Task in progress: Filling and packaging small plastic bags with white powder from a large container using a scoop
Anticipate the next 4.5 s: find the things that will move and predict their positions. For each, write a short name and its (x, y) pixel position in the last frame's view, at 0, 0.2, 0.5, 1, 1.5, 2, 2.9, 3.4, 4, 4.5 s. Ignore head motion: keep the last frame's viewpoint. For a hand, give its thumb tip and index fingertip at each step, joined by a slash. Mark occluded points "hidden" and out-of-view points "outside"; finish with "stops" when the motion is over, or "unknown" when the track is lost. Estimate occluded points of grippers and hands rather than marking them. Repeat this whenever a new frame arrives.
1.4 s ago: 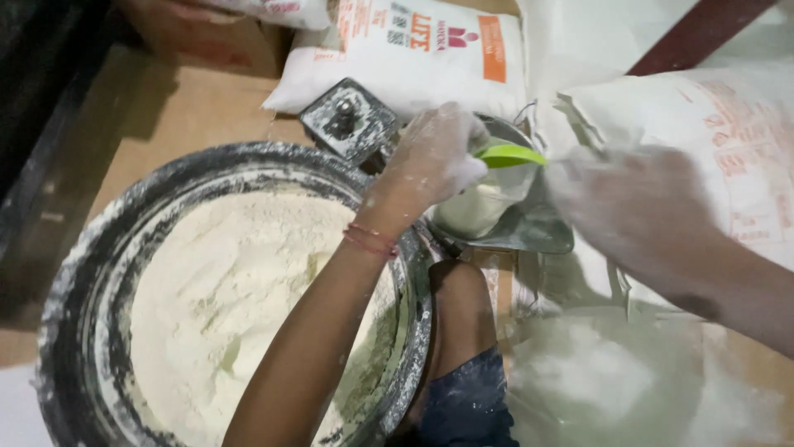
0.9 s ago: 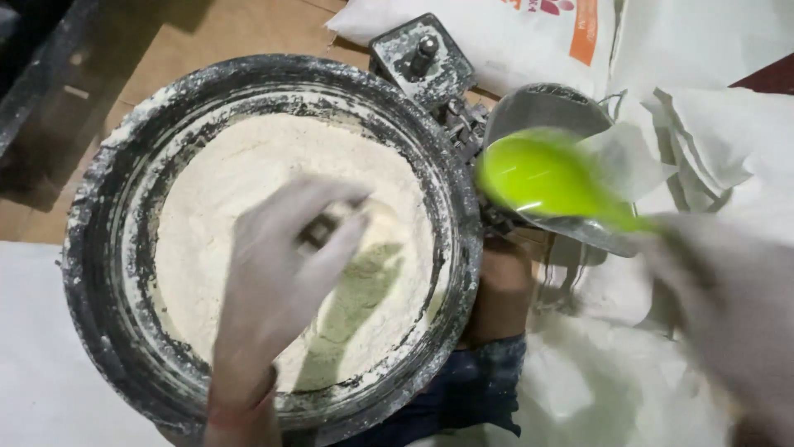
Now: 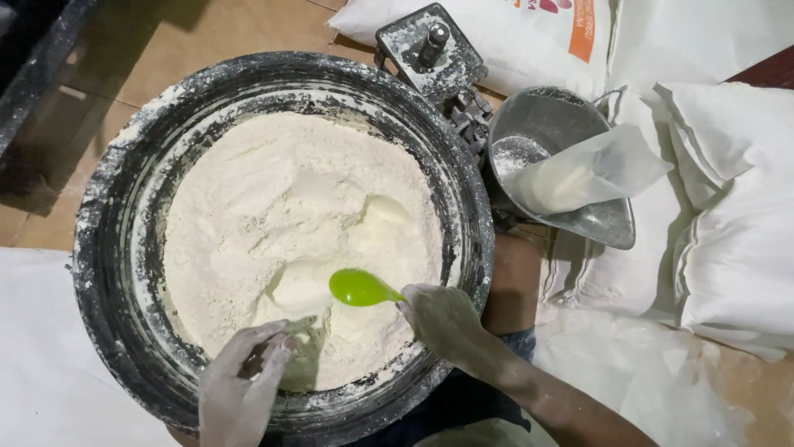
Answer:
green plastic scoop: (378, 292) (388, 289) (397, 291) stops
small clear plastic bag of white powder: (586, 174) (586, 174) (586, 174) (686, 163) outside (377, 328) (327, 339) (321, 306) (320, 307) (307, 267)
left hand: (280, 351)/(281, 328) (331, 318)/(332, 290) (467, 248)/(467, 197) (575, 161)/(558, 154) (682, 150)/(663, 127) (307, 296)/(257, 294) (306, 319)/(315, 313) (296, 287)/(303, 292) (308, 278)/(307, 297) (331, 284)/(285, 226)
right hand: (407, 295)/(415, 321) (465, 285)/(463, 296) (657, 220)/(674, 222) (634, 190)/(623, 190) outside/(788, 128) (409, 228)/(398, 231) (378, 329)/(345, 222) (317, 267)/(351, 284) (330, 240)/(334, 201) (319, 267)/(306, 222)

